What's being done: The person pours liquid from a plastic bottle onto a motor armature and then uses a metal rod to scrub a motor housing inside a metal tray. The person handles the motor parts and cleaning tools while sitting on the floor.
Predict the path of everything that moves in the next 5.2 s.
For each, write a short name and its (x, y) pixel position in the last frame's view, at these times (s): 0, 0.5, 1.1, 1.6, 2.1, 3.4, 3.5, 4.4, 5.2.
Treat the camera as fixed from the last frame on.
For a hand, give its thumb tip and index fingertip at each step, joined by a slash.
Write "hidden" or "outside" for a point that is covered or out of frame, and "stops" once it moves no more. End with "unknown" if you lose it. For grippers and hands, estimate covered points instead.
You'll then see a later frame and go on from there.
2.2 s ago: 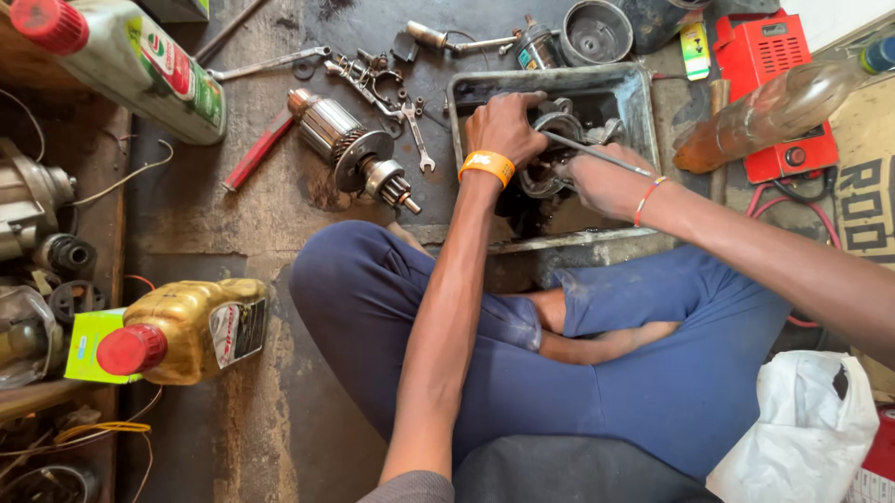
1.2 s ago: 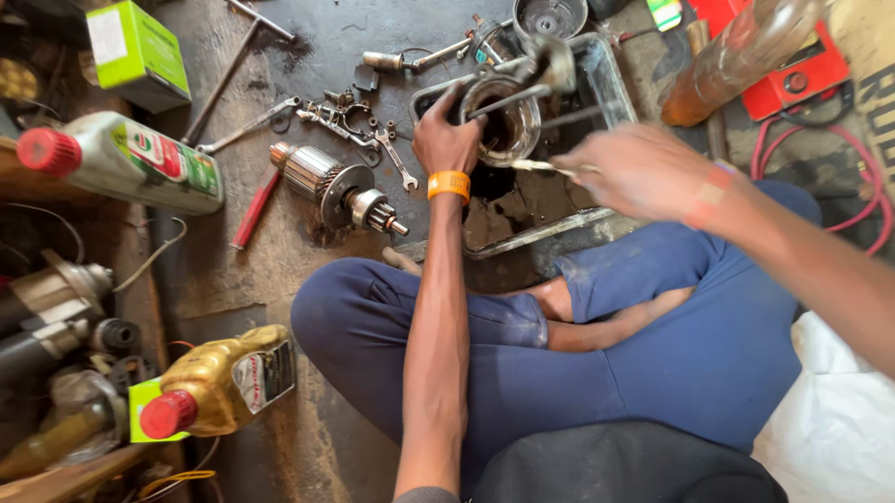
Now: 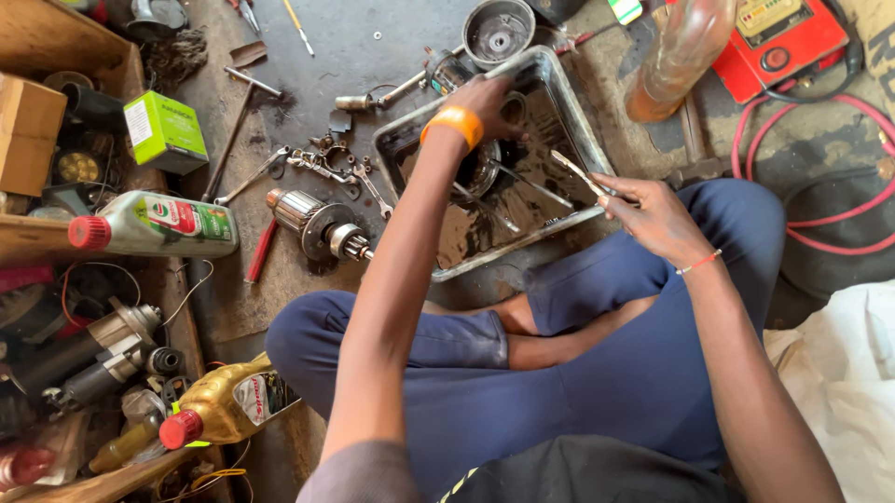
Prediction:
metal motor housing with two long bolts: (485, 151) (468, 155) (440, 160) (440, 165) (441, 172) (434, 160) (438, 159) (442, 157) (445, 164)
white cleaning toothbrush: (589, 180) (555, 183) (552, 149) hidden hidden (530, 181) (507, 172) (477, 149) (474, 154)
left hand: (520, 138)/(501, 79) (479, 125)/(461, 94) (444, 121)/(434, 109) (446, 122)/(439, 109) (444, 124)/(441, 110) (394, 104)/(398, 94) (400, 104)/(405, 96) (424, 102)/(424, 93) (424, 107)/(431, 99)
right hand: (601, 204)/(590, 176) (572, 197)/(558, 180) (580, 178)/(561, 154) (484, 196)/(491, 193) (483, 205)/(484, 202) (536, 199)/(531, 182) (525, 191)/(515, 174) (508, 173)/(497, 165) (497, 176)/(496, 169)

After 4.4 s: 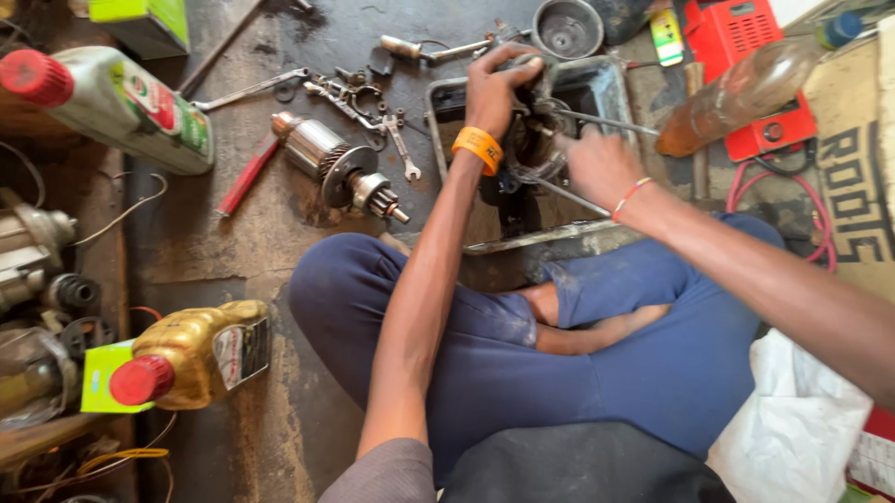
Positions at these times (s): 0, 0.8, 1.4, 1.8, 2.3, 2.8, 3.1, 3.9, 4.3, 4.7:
metal motor housing with two long bolts: (533, 133) (539, 140) (541, 141) (543, 134) (552, 136) (542, 135) (531, 123) (547, 129) (550, 128) (569, 141)
white cleaning toothbrush: (554, 137) (553, 140) (561, 140) (567, 141) (577, 146) (604, 177) (605, 170) (608, 149) (568, 156) (572, 159)
left hand: (540, 71)/(540, 63) (544, 76)/(550, 71) (549, 77)/(553, 69) (551, 75)/(554, 66) (559, 82)/(564, 74) (532, 76)/(532, 64) (511, 101)/(509, 76) (535, 136)/(505, 97) (532, 118)/(516, 117) (533, 133)/(526, 135)
right hand: (579, 169)/(566, 159) (573, 168)/(567, 162) (578, 179)/(568, 172) (599, 173)/(582, 149) (604, 187)/(587, 166) (627, 193)/(614, 177) (602, 208)/(595, 198) (645, 166)/(628, 144) (593, 165)/(579, 152) (586, 162)/(587, 161)

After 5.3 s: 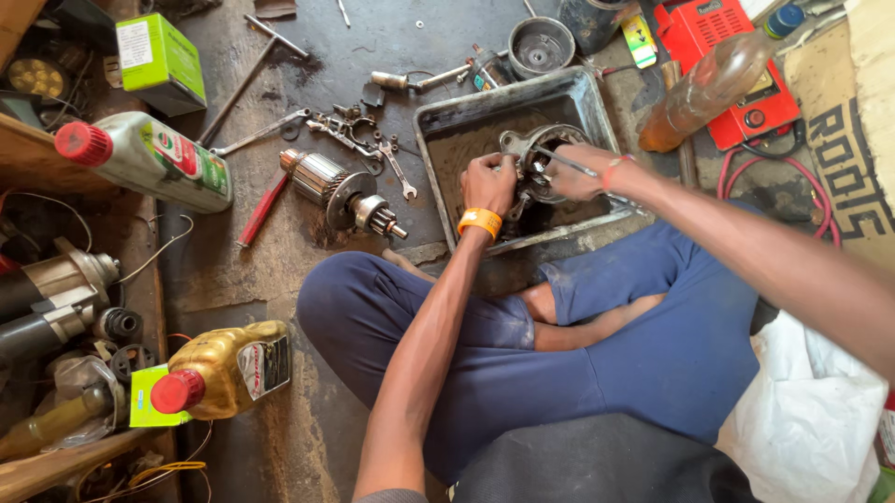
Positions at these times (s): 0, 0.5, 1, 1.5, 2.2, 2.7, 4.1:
metal motor housing with two long bolts: (545, 161) (551, 161) (556, 155) (553, 160) (551, 161) (542, 158) (531, 139)
white cleaning toothbrush: (553, 173) (558, 176) (569, 173) (582, 164) (590, 159) (566, 166) hidden
left hand: (511, 155)/(509, 156) (515, 151)/(507, 153) (515, 152)/(510, 154) (513, 152)/(509, 153) (510, 149)/(504, 151) (508, 149)/(505, 149) (496, 143)/(489, 141)
right hand: (571, 181)/(569, 180) (566, 178)/(567, 175) (590, 182)/(587, 170) (613, 174)/(602, 165) (621, 162)/(610, 153) (582, 173)/(572, 163) (544, 170)/(538, 164)

